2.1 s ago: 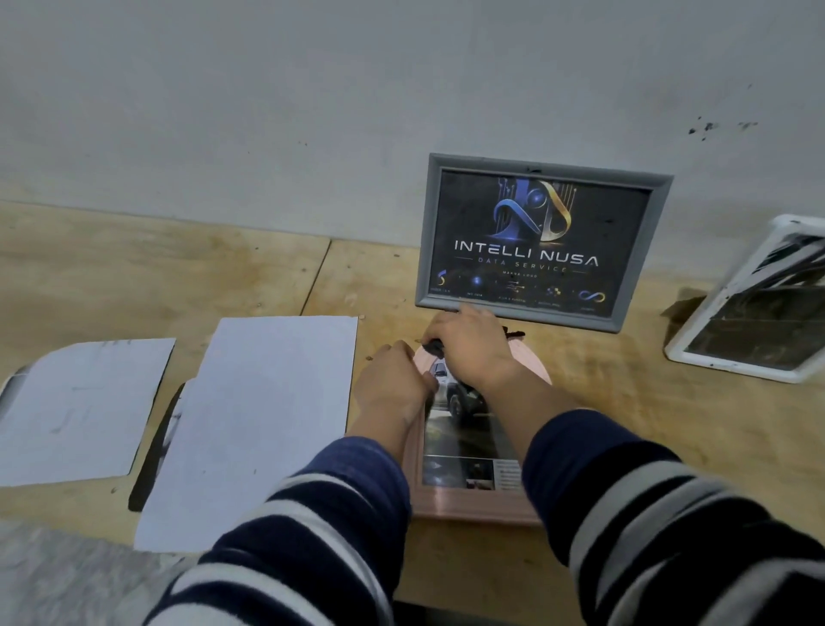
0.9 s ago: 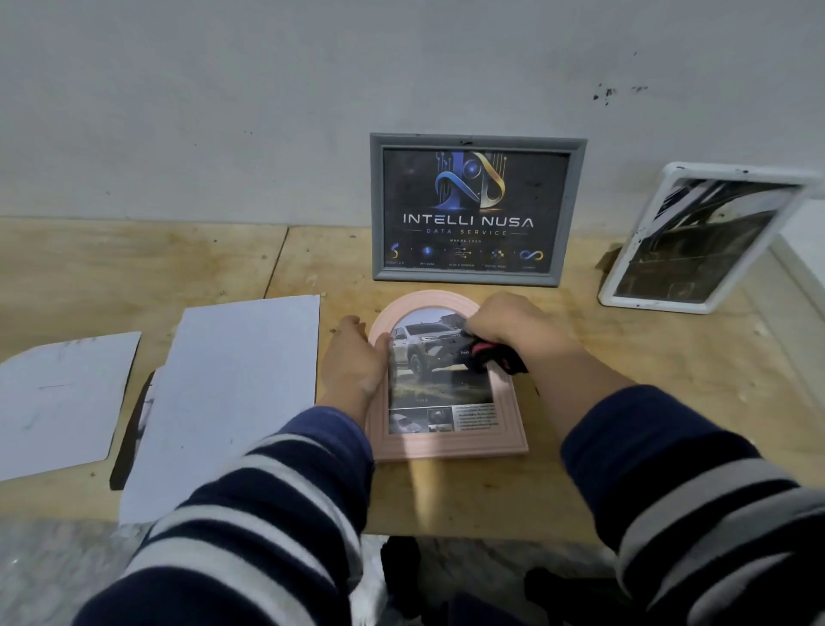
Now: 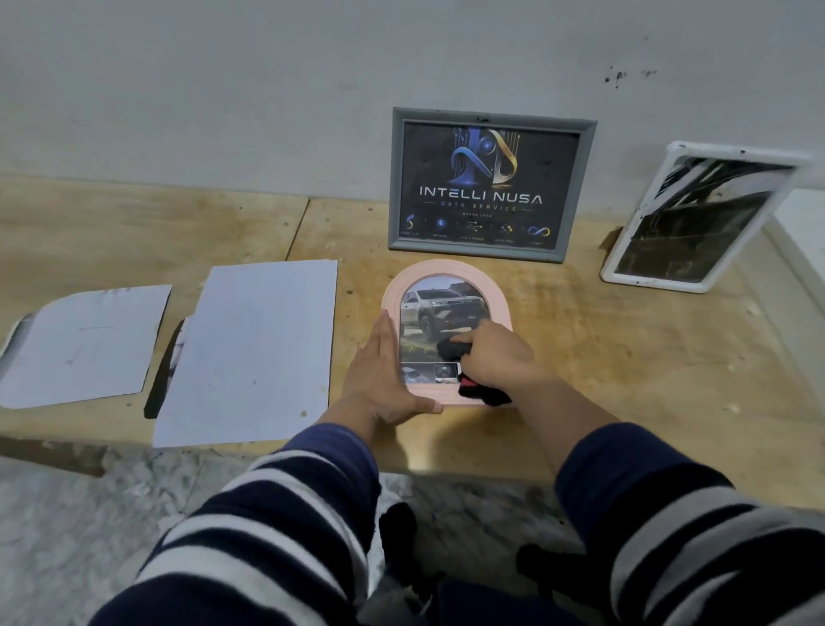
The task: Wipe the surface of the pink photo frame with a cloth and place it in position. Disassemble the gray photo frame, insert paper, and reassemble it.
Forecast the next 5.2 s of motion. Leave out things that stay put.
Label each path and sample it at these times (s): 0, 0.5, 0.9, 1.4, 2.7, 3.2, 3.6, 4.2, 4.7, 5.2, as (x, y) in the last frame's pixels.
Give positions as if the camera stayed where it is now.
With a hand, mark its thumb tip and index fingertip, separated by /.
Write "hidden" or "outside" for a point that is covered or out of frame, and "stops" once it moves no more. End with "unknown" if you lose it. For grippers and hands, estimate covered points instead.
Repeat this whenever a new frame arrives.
pink arched photo frame: (445, 330) (447, 333) (446, 331) (446, 331) (390, 279) (246, 170) (255, 162) (303, 155) (310, 168) (301, 163)
black and red cloth: (469, 374) (444, 316) (428, 343) (457, 382) (467, 363) (350, 322) (360, 307) (371, 305) stops
left hand: (446, 405)/(385, 309) (446, 404)/(382, 309) (444, 403)/(382, 310) (444, 410)/(385, 311) (310, 292)/(314, 282) (140, 207)/(157, 201) (167, 176)/(181, 169) (226, 148)/(245, 149) (252, 150)/(258, 161) (315, 173)/(306, 149)
right hand: (472, 354)/(451, 339) (441, 290)/(432, 288) (433, 322)/(410, 302) (464, 365)/(437, 371) (478, 349)/(466, 320) (355, 305)/(344, 280) (346, 264)/(346, 278) (360, 195)/(355, 185) (365, 219)/(376, 189) (404, 213)/(409, 194)

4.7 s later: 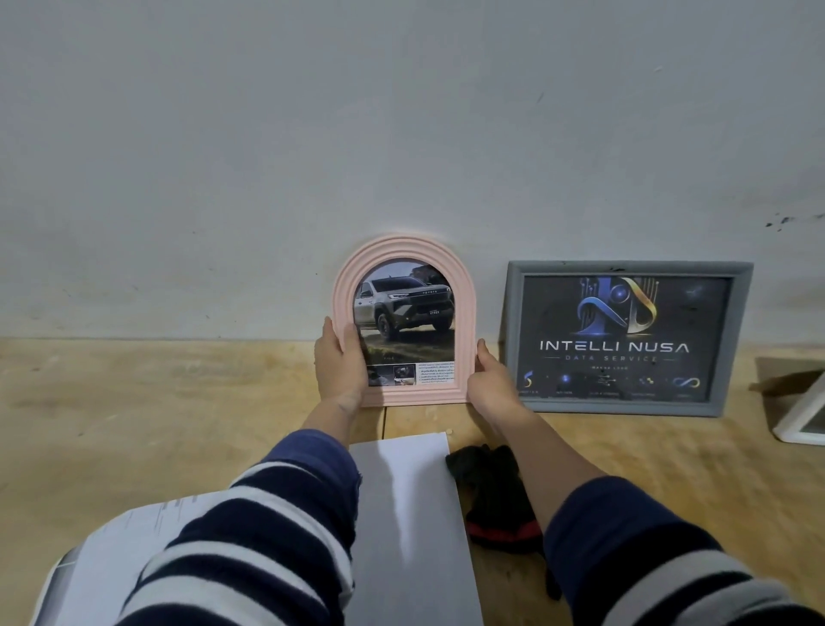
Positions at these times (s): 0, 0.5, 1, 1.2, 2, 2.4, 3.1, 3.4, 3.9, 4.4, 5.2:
gray photo frame: (623, 337) (623, 337) (611, 339) (605, 338) (691, 384) (760, 508) outside outside outside outside outside
Intelli Nusa print with white back: (623, 338) (623, 338) (611, 339) (605, 338) (690, 386) (759, 510) hidden hidden hidden hidden hidden
left hand: (350, 320)/(346, 321) (429, 344)/(415, 315) (514, 312)/(482, 313) (504, 308)/(480, 323) (553, 374)/(588, 384) (572, 497)/(586, 496) (632, 617)/(604, 597) outside outside outside outside
right hand: (478, 382)/(481, 340) (532, 379)/(527, 348) (753, 349)/(747, 316) (748, 345)/(743, 328) outside outside outside outside outside outside outside

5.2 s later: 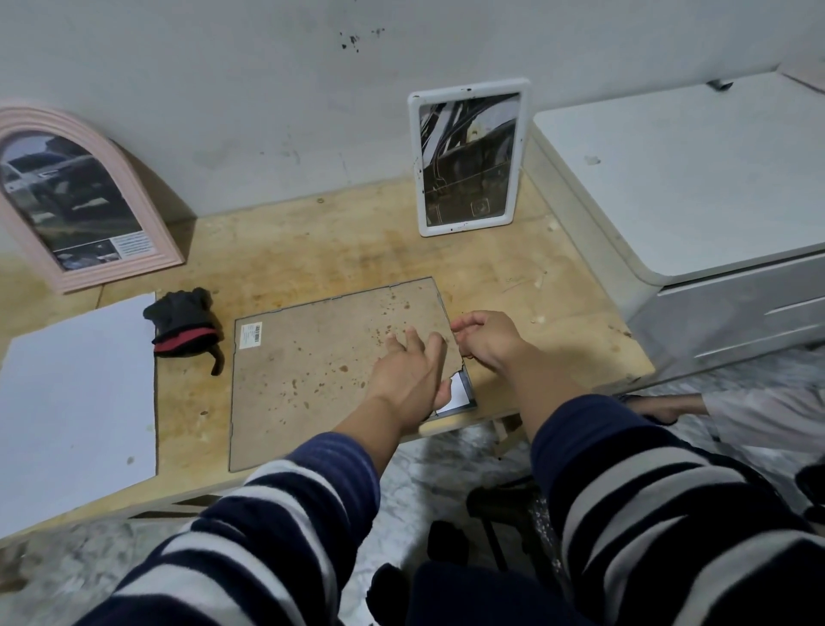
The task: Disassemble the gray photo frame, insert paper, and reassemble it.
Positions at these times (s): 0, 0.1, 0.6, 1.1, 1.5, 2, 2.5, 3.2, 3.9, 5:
left hand: (447, 374)/(425, 333) (446, 375)/(428, 337) (449, 373)/(428, 333) (408, 320)/(397, 302) (411, 306)/(382, 286) (413, 306)/(384, 287) (398, 312)/(379, 282) (345, 277)/(349, 282) (335, 289)/(328, 307) (371, 307)/(355, 277)
right hand: (467, 341)/(451, 333) (468, 342)/(449, 331) (463, 341)/(443, 329) (456, 342)/(446, 321) (437, 349)/(438, 333) (439, 348)/(437, 327) (452, 315)/(447, 296) (432, 284)/(420, 282) (435, 284)/(420, 271) (394, 278)/(370, 272)

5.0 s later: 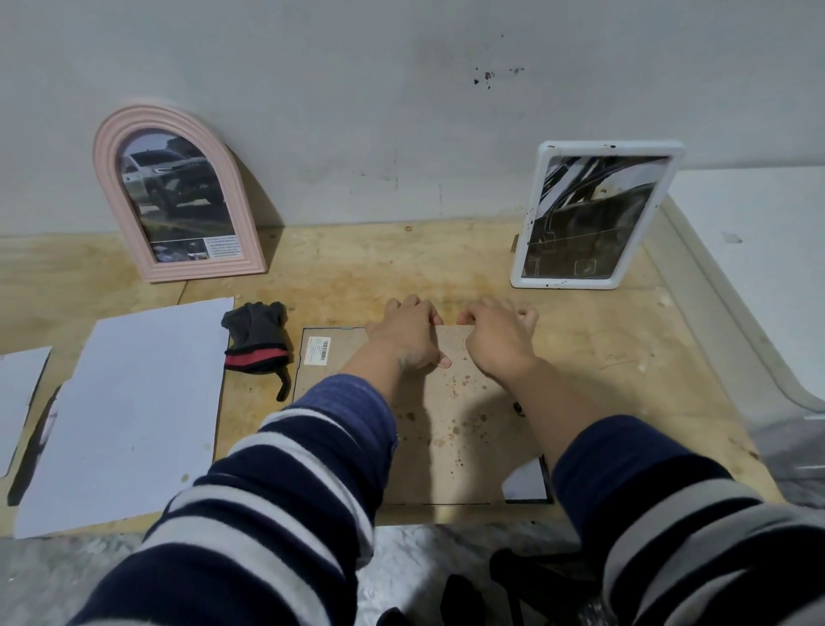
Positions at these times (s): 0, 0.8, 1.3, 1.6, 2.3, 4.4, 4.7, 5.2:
brown backing board: (419, 412) (401, 406) (396, 406) (392, 405) (401, 422) (692, 469) (678, 485) (678, 485)
left hand: (453, 361)/(439, 323) (336, 321)/(335, 332) (336, 321)/(327, 335) (314, 304)/(303, 306) (274, 324)/(292, 328) (574, 444)/(574, 427) (485, 410)/(485, 379) (375, 425)/(339, 390)
right hand: (483, 333)/(457, 321) (449, 316)/(436, 323) (399, 331)/(434, 321) (401, 327)/(437, 318) (523, 323)/(525, 322) (730, 527)/outside (597, 475)/(633, 423) (473, 421)/(525, 398)

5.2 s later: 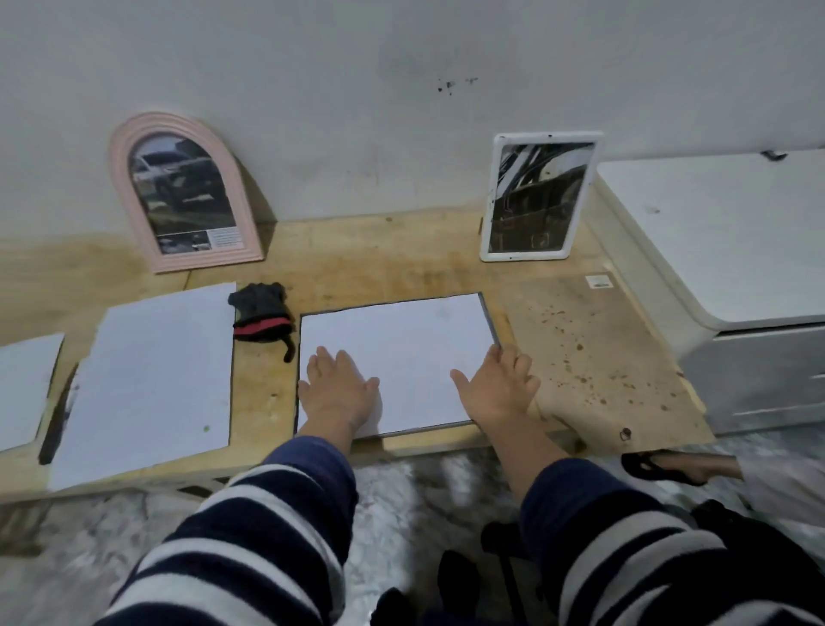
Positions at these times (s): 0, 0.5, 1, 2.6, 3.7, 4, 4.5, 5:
Intelli Nusa print with white back: (400, 364) (393, 363) (378, 308) outside outside stops
white paper sheet: (152, 381) (152, 381) (152, 381) (162, 369) (141, 347) (165, 320) (269, 316) (380, 292)
left hand: (372, 375)/(339, 350) (374, 373)/(342, 358) (296, 336)/(271, 338) outside (62, 392)/(70, 384) (81, 346)/(88, 349) (178, 291)/(181, 281) (319, 316)/(304, 313)
right hand: (456, 363)/(498, 344) (468, 345)/(467, 328) (459, 286)/(454, 273) (105, 399)/(97, 383) (186, 335)/(183, 327) (221, 316)/(221, 304) (336, 297)/(347, 286) (450, 347)/(453, 340)

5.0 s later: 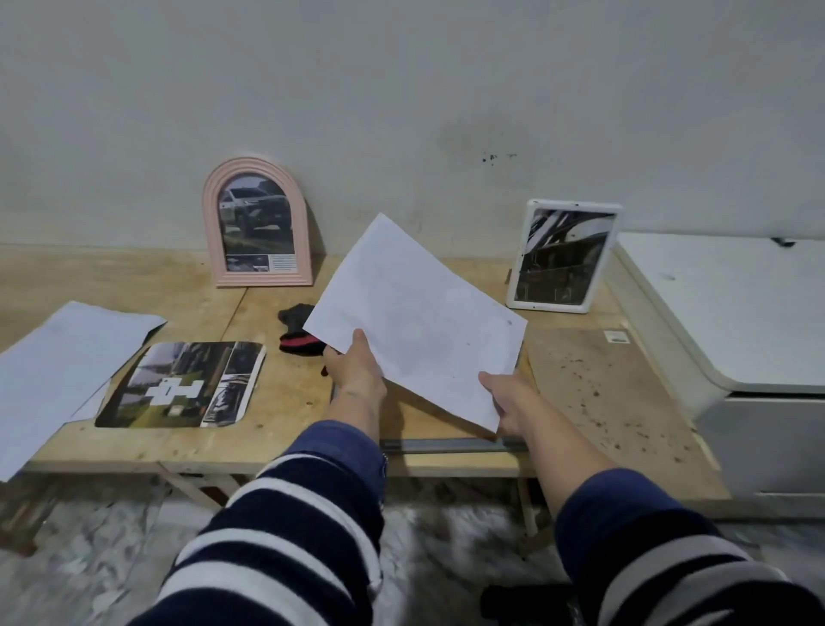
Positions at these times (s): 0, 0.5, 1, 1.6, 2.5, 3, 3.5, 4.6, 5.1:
brown backing board: (616, 403) (616, 403) (616, 403) (616, 403) (598, 405) (613, 412) (580, 376) (434, 379) (429, 383)
white paper sheet: (419, 320) (454, 386) (442, 392) (444, 395) (477, 401) (489, 403) (507, 419) stops
left hand: (364, 334)/(350, 331) (362, 414)/(354, 391) (367, 428)/(345, 404) (369, 432)/(351, 410) (528, 429)/(526, 398) (528, 433)/(526, 404) (511, 330)/(485, 307) (353, 393)/(336, 393) (377, 409)/(342, 400)
right hand: (477, 377)/(479, 372) (520, 395)/(538, 366) (522, 412)/(516, 384) (511, 417)/(507, 384) (648, 481)/(691, 485) (678, 484)/(685, 488) (693, 451)/(689, 427) (511, 352)/(521, 340) (503, 361)/(511, 350)

